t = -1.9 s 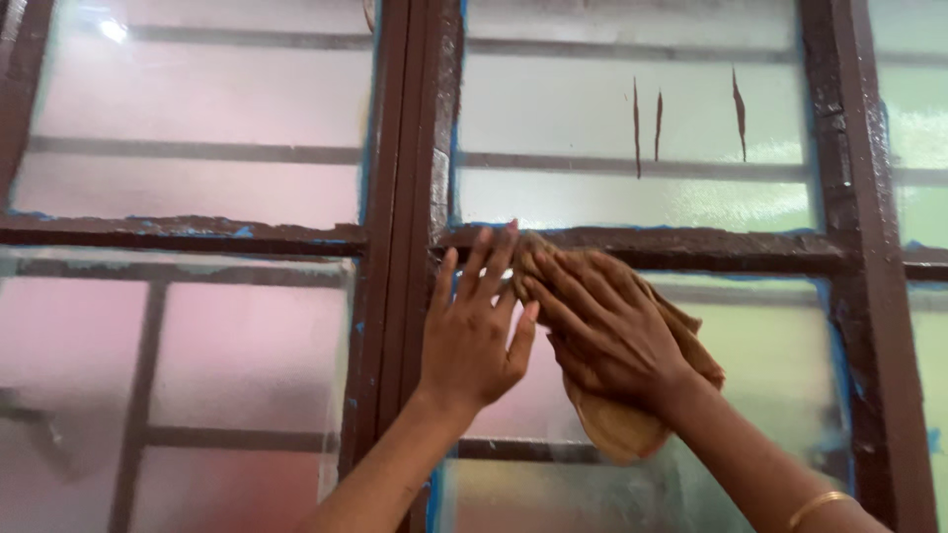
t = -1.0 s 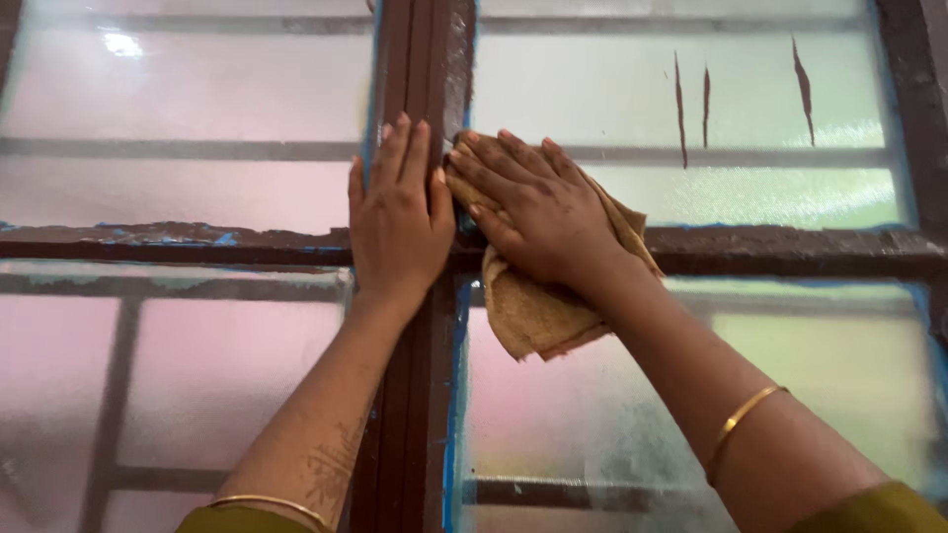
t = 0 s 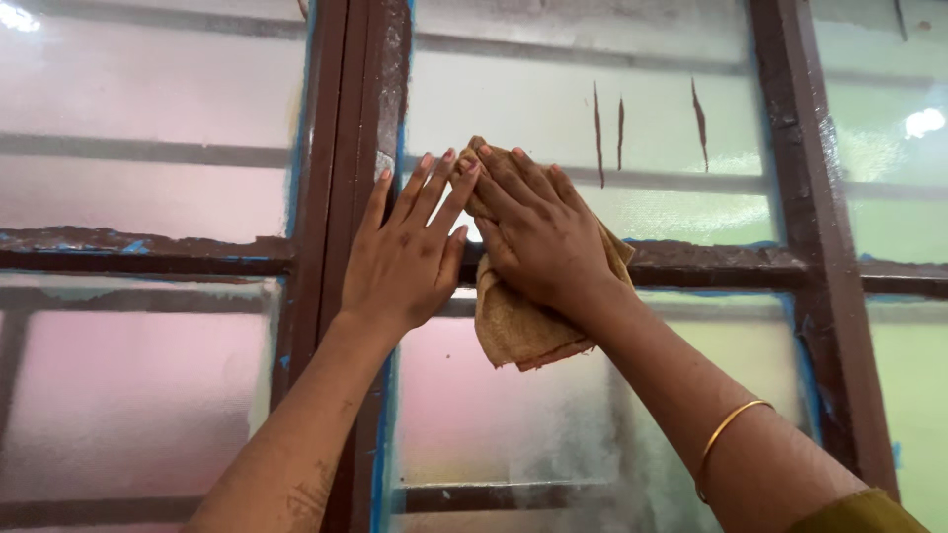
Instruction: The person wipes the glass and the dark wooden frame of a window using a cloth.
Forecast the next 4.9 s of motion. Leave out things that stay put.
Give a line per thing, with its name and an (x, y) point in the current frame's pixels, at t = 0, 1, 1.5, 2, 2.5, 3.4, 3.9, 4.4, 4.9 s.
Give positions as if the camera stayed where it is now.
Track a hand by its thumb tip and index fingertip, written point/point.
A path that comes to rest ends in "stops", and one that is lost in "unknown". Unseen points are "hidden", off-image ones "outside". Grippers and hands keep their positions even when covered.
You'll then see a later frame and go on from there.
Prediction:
tan cleaning cloth: (541, 259) (703, 251) (777, 274) (819, 276) (831, 217) (873, 250) (889, 259) (900, 258) (931, 267)
left hand: (463, 228)/(473, 163) (608, 215)/(594, 155) (655, 226)/(650, 165) (750, 226)/(731, 176) (790, 225)/(795, 177) (840, 217)/(837, 170) (882, 220)/(874, 153) (880, 244)/(864, 176) (878, 247)/(878, 203)
right hand: (487, 222)/(473, 164) (651, 206)/(665, 144) (718, 247)/(668, 196) (812, 224)/(852, 165) (819, 181)/(833, 130) (860, 198)/(850, 166) (847, 213)/(850, 169) (875, 215)/(876, 165) (911, 227)/(903, 176)

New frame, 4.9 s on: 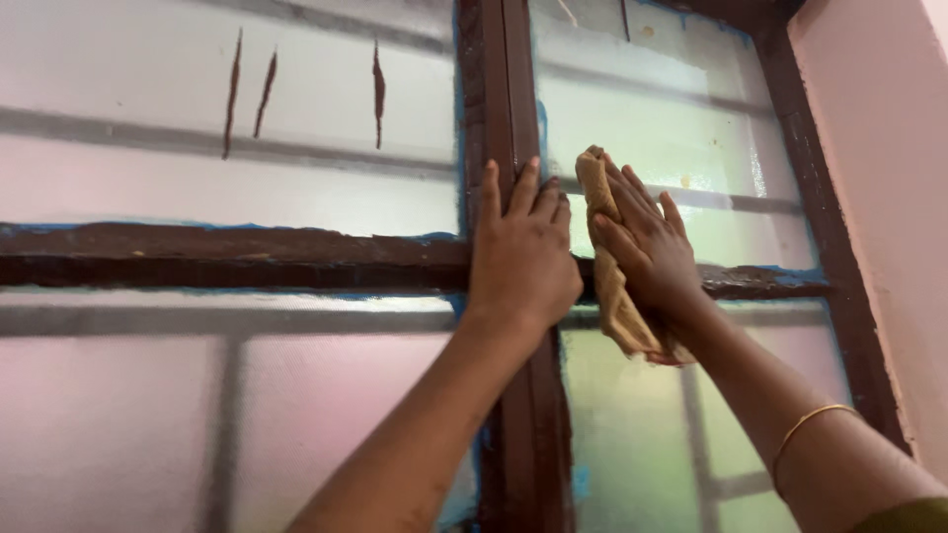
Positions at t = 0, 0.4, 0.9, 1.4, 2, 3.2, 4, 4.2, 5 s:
tan cleaning cloth: (625, 264) (631, 277) (648, 280) (677, 274) (716, 262) (788, 272) (845, 252) (864, 276) (879, 325)
left hand: (559, 240)/(565, 191) (551, 245)/(558, 201) (547, 240)/(560, 210) (590, 230)/(577, 191) (652, 239)/(624, 188) (751, 265)/(748, 216) (811, 282)/(801, 242) (809, 278)/(799, 239) (815, 304)/(814, 257)
right hand: (599, 219)/(601, 166) (603, 233)/(597, 176) (629, 240)/(624, 184) (659, 238)/(653, 182) (704, 228)/(702, 177) (777, 229)/(768, 193) (802, 221)/(804, 183) (815, 247)/(833, 195) (846, 297)/(858, 250)

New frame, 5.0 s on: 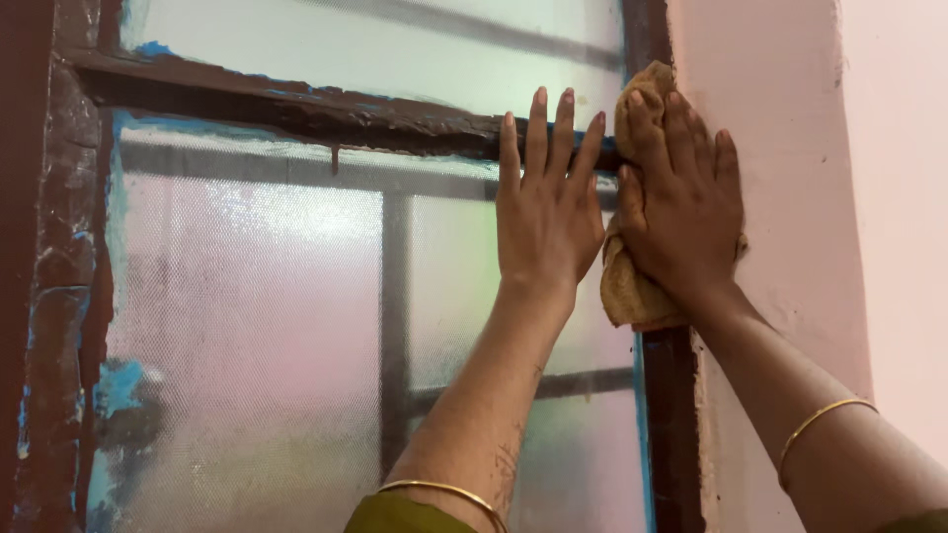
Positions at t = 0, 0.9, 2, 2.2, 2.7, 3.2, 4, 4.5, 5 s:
tan cleaning cloth: (659, 204) (663, 276) (661, 286) (661, 292) (665, 300) (667, 306) (668, 342) (663, 343) (661, 347)
left hand: (596, 180)/(599, 114) (580, 228)/(605, 163) (603, 237)/(594, 182) (599, 255)/(594, 195) (571, 288)/(598, 221) (558, 341)/(540, 256) (591, 252)/(580, 143) (501, 245)/(533, 177) (542, 233)/(573, 172)
right hand: (627, 168)/(639, 96) (622, 235)/(639, 175) (627, 239)/(634, 186) (628, 249)/(634, 194) (607, 263)/(627, 184) (613, 263)/(632, 190) (631, 294)/(626, 236) (630, 296)/(623, 239) (626, 304)/(621, 242)

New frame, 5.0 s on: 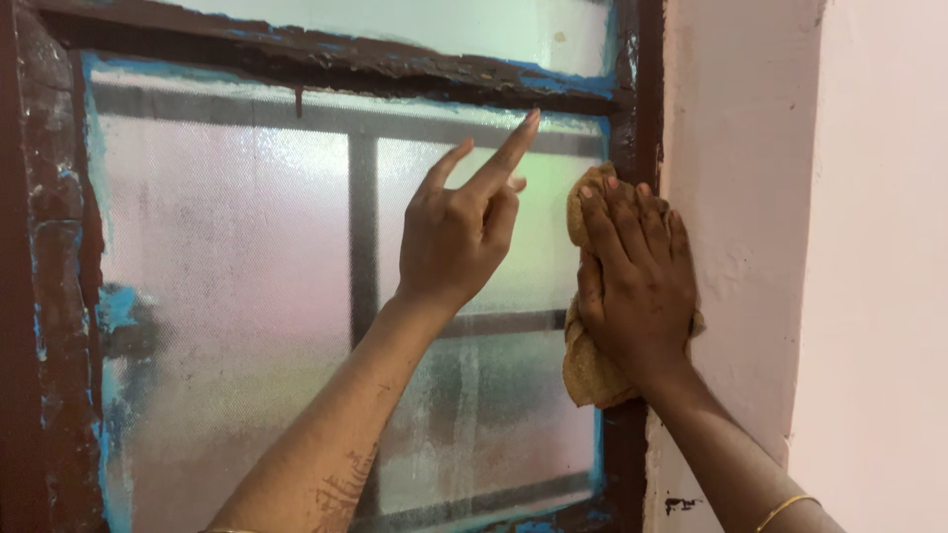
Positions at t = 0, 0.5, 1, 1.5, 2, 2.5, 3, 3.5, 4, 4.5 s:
tan cleaning cloth: (619, 290) (615, 316) (615, 358) (612, 368) (607, 402) (606, 448) (594, 456) (520, 444) (401, 423) (327, 419)
left hand: (505, 178)/(534, 117) (478, 188)/(504, 204) (530, 280)/(507, 334) (541, 301)/(540, 310) (547, 344)/(566, 287) (542, 349)/(557, 294) (535, 366)/(552, 308) (504, 405)/(533, 329) (366, 385)/(398, 293) (214, 298)/(219, 211)
right hand: (591, 249)/(588, 188) (591, 280)/(588, 223) (591, 319)/(590, 266) (588, 334)/(588, 278) (589, 373)/(593, 310) (588, 421)/(590, 359) (576, 431)/(588, 371) (528, 397)/(577, 355) (384, 369)/(429, 299) (264, 382)/(275, 279)

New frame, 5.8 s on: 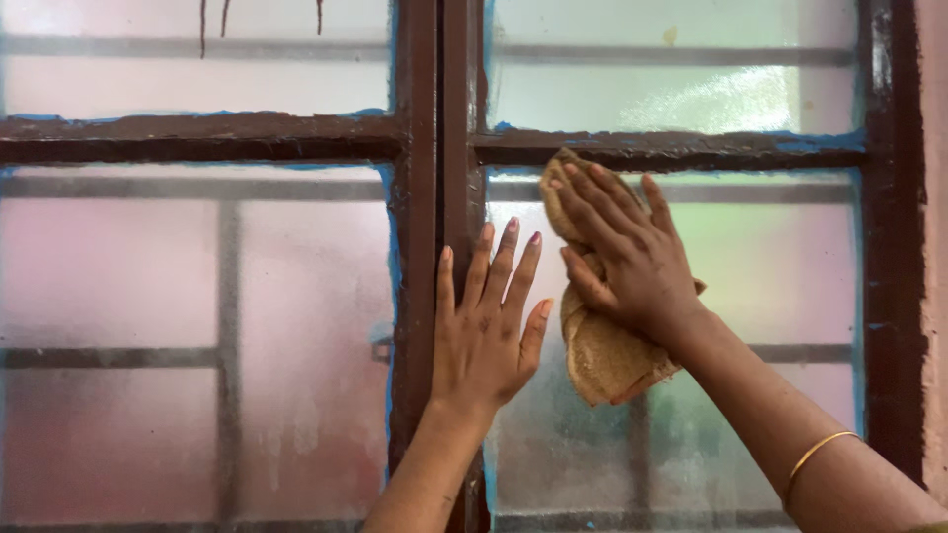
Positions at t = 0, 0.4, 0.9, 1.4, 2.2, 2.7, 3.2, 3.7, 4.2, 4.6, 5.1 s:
tan cleaning cloth: (610, 289) (666, 317) (662, 346) (688, 350) (792, 342) (664, 350) (795, 280) (736, 319) (597, 294) (573, 297) (635, 287)
left hand: (549, 302)/(536, 236) (551, 309)/(550, 251) (543, 314)/(550, 255) (563, 330)/(571, 266) (562, 329)/(570, 277) (554, 327)/(568, 276) (545, 322)/(564, 276) (540, 326)/(558, 278) (509, 317)/(517, 252) (509, 306)/(496, 257) (508, 320)/(503, 263)
right hand: (565, 253)/(560, 186) (650, 265)/(685, 204) (613, 310)/(616, 247) (639, 313)/(648, 244) (783, 289)/(847, 238) (629, 310)/(627, 243) (766, 245)/(789, 180) (746, 263)/(816, 229) (567, 253)/(594, 186) (521, 274)/(498, 208) (596, 254)/(590, 187)

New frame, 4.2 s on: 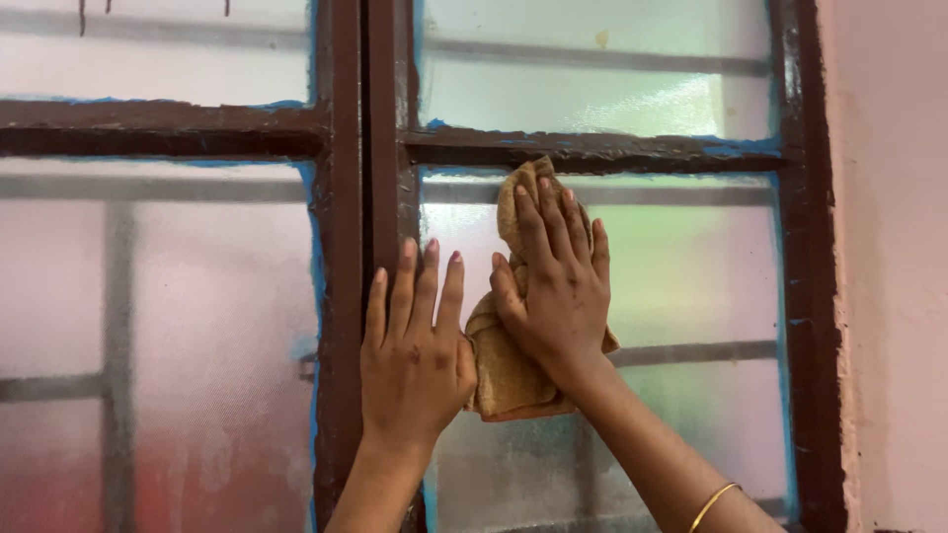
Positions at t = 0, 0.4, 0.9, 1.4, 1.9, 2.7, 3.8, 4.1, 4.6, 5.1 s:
tan cleaning cloth: (536, 299) (511, 303) (574, 291) (718, 275) (747, 352) (504, 376) (670, 470) (734, 468) (718, 486) (650, 502)
left hand: (446, 326)/(452, 257) (446, 314)/(431, 262) (444, 329)/(439, 269) (500, 384)/(523, 326) (496, 399)/(515, 336) (462, 380)/(464, 309) (482, 453)/(480, 393) (478, 492)/(481, 428) (491, 511)/(479, 440) (493, 519)/(479, 442)
right hand: (505, 258)/(531, 188) (457, 280)/(431, 210) (535, 258)/(527, 189) (699, 233)/(731, 173) (742, 306)/(779, 260) (461, 353)/(468, 283) (637, 443)/(647, 375) (715, 435)/(740, 374) (711, 446)/(789, 421) (648, 452)/(721, 436)

